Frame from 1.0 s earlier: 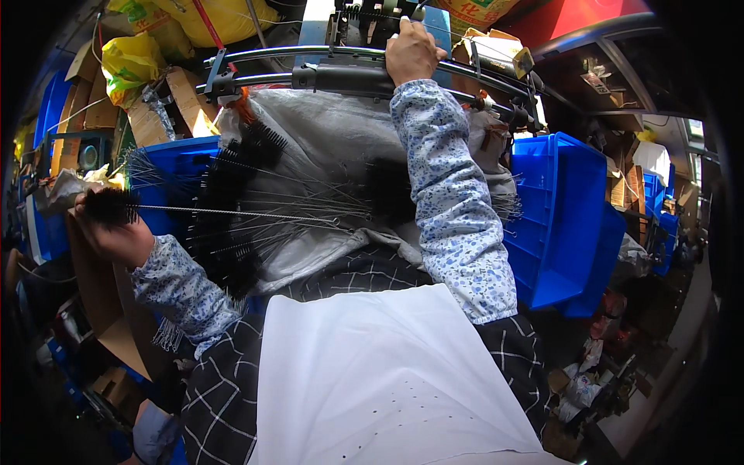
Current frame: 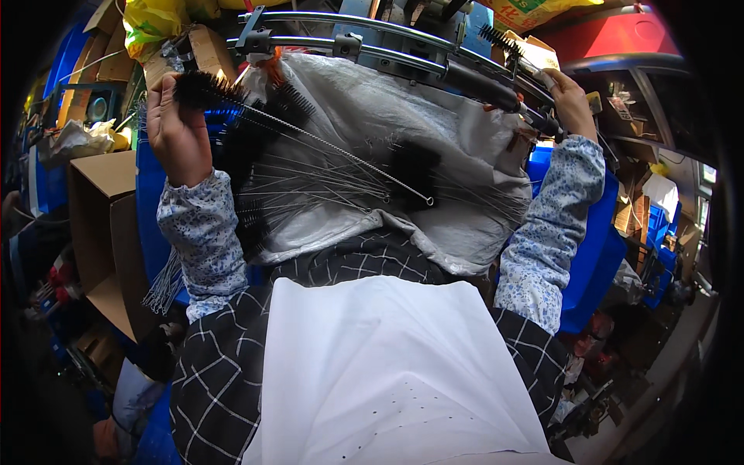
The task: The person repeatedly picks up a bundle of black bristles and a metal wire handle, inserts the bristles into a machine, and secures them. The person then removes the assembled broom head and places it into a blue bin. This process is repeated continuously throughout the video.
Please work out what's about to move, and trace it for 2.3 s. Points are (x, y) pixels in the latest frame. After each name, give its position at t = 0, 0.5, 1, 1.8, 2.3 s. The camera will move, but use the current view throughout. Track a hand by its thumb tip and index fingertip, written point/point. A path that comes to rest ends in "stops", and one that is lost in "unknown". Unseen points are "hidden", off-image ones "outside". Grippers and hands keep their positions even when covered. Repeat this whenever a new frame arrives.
black bristle brush with wire handle: (232, 99) (377, 98) (487, 30) (487, 27) (468, 16)
black bristle brush with wire handle: hidden hidden (259, 125) (185, 124) (124, 153)
sliding machine carriage with black grip: (479, 85) (487, 85) (473, 82) (469, 83) (448, 73)
left hand: (162, 86)/(173, 75) (309, 95)/(325, 87) (232, 113)/(233, 118) (127, 121)/(136, 109) (103, 154)/(78, 151)
right hand: (545, 75)/(542, 69) (403, 114)/(399, 98) (495, 41)/(496, 32) (502, 50)/(517, 37) (488, 42)/(499, 31)

